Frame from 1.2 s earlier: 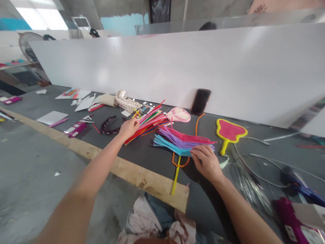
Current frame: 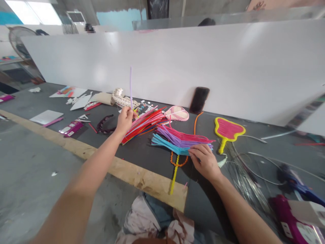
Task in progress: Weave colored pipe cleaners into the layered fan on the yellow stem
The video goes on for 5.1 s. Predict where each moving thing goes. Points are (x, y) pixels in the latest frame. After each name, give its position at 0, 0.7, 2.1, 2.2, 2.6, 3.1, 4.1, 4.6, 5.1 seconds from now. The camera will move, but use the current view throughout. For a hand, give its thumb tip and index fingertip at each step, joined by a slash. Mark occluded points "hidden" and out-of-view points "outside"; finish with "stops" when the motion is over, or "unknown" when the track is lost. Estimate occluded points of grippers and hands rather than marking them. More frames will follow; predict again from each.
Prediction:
purple pipe cleaner: (131, 94) hidden (197, 160) (197, 160) (214, 159) (206, 158) (189, 155) (187, 154) (201, 150)
left hand: (130, 109)/(134, 111) (191, 149)/(188, 149) (176, 154)/(172, 155) (175, 153)/(172, 155) (174, 153)/(172, 154) (155, 133)/(154, 137) (168, 138)/(168, 134) (170, 143)/(172, 142) (170, 144)/(172, 140)
right hand: (191, 152)/(187, 151) (198, 153)/(192, 148) (204, 160)/(205, 164) (204, 161)/(205, 163) (190, 158)/(186, 157) (185, 162)/(183, 163) (206, 161)/(205, 161) (195, 156)/(191, 153) (204, 147)/(204, 153)

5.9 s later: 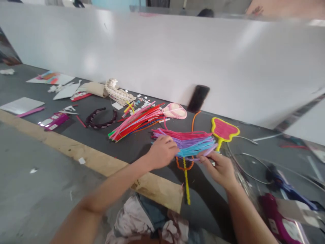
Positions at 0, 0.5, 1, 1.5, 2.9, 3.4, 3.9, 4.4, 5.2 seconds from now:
purple pipe cleaner: (197, 158) (220, 145) (241, 150) (224, 127) (145, 138) (146, 137) (146, 135) (146, 137) (146, 119)
light blue pipe cleaner: hidden hidden hidden hidden hidden hidden hidden (152, 122) (232, 140)
left hand: (177, 152)/(178, 152) (185, 172)/(185, 164) (144, 128)/(145, 121) (127, 121)/(129, 120) (133, 127)/(133, 123) (134, 126)/(136, 120) (137, 129)/(139, 124) (136, 126)/(138, 124) (129, 122)/(129, 120)
right hand: (201, 156)/(198, 159) (220, 143)/(213, 149) (258, 143)/(246, 150) (222, 125)/(217, 131) (136, 122)/(139, 124) (141, 122)/(144, 124) (145, 122)/(148, 125) (144, 122)/(149, 128) (228, 135)/(226, 139)

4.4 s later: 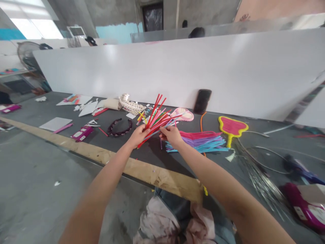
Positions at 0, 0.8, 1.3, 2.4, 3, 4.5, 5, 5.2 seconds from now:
purple pipe cleaner: (161, 138) (158, 119) stops
light blue pipe cleaner: (165, 124) (240, 130) (237, 140) (243, 144) (242, 144) (241, 144) (261, 141) (257, 142)
small bunch of light blue pipe cleaners: hidden hidden hidden hidden hidden (151, 102) (166, 122) (162, 122)
left hand: (152, 129)/(153, 127) (145, 127)/(144, 126) (143, 128)/(146, 126) (147, 126)/(147, 126) (155, 125)/(151, 126) (154, 109)/(154, 106) (186, 133)/(184, 134) (196, 149)/(193, 151)
right hand: (158, 125)/(163, 130) (235, 126)/(234, 131) (235, 139)/(232, 141) (238, 141)/(235, 144) (236, 142)/(232, 145) (235, 142)/(231, 144) (251, 139)/(247, 142) (249, 139)/(246, 143)

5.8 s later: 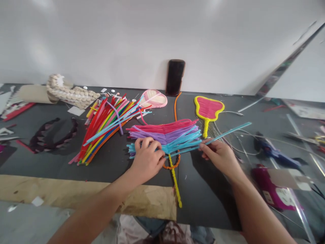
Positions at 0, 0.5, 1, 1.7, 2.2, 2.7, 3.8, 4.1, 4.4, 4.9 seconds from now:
light blue pipe cleaner: (209, 141) (191, 148) (185, 152) (179, 155) (178, 155) (177, 154) (176, 155) stops
left hand: (165, 157)/(163, 157) (162, 155)/(163, 155) (150, 148)/(154, 149) (149, 142)/(146, 147) (159, 154)/(164, 156) (157, 151)/(166, 146) (157, 150)/(161, 150) (158, 154)/(160, 155) (161, 160)/(161, 156) (157, 156)/(159, 154)
right hand: (199, 144)/(200, 147) (189, 161)/(187, 163) (177, 164)/(175, 162) (178, 164)/(174, 161) (178, 163)/(174, 160) (179, 164)/(174, 161) (179, 164)/(175, 161) (180, 164)/(175, 160) (191, 162)/(191, 163) (182, 157)/(179, 151)

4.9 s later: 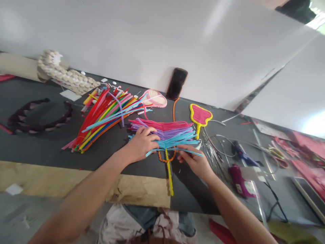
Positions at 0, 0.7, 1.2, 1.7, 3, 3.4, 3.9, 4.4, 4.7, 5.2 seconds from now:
light blue pipe cleaner: (173, 149) (172, 147) (168, 148) (168, 146) (167, 146) (166, 146) (167, 143) (166, 142) (166, 138) (164, 141)
left hand: (156, 150)/(158, 149) (161, 149)/(159, 149) (161, 149)/(159, 148) (162, 147)/(162, 146) (165, 145)/(164, 146) stops
right hand: (180, 151)/(176, 147) (175, 147)/(172, 148) (173, 148)/(171, 149) (171, 148)/(168, 149) (170, 146)/(168, 148) (168, 147)/(165, 149) (170, 146)/(166, 145) (172, 145)/(166, 142) (172, 145)/(165, 140) (172, 147)/(164, 143)

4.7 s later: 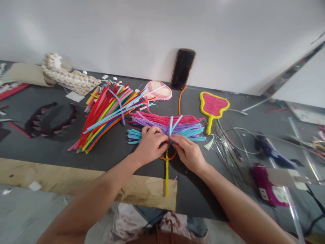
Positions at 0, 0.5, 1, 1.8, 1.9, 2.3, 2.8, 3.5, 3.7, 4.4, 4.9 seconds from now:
right hand: (176, 143)/(168, 138) (175, 147)/(166, 142) (176, 143)/(175, 127) (174, 143)/(172, 142) (173, 145)/(171, 144) (172, 143)/(169, 146) (176, 141)/(170, 138) (179, 140)/(170, 139) (181, 141)/(173, 141) (183, 143)/(174, 140) (176, 147)/(166, 146)

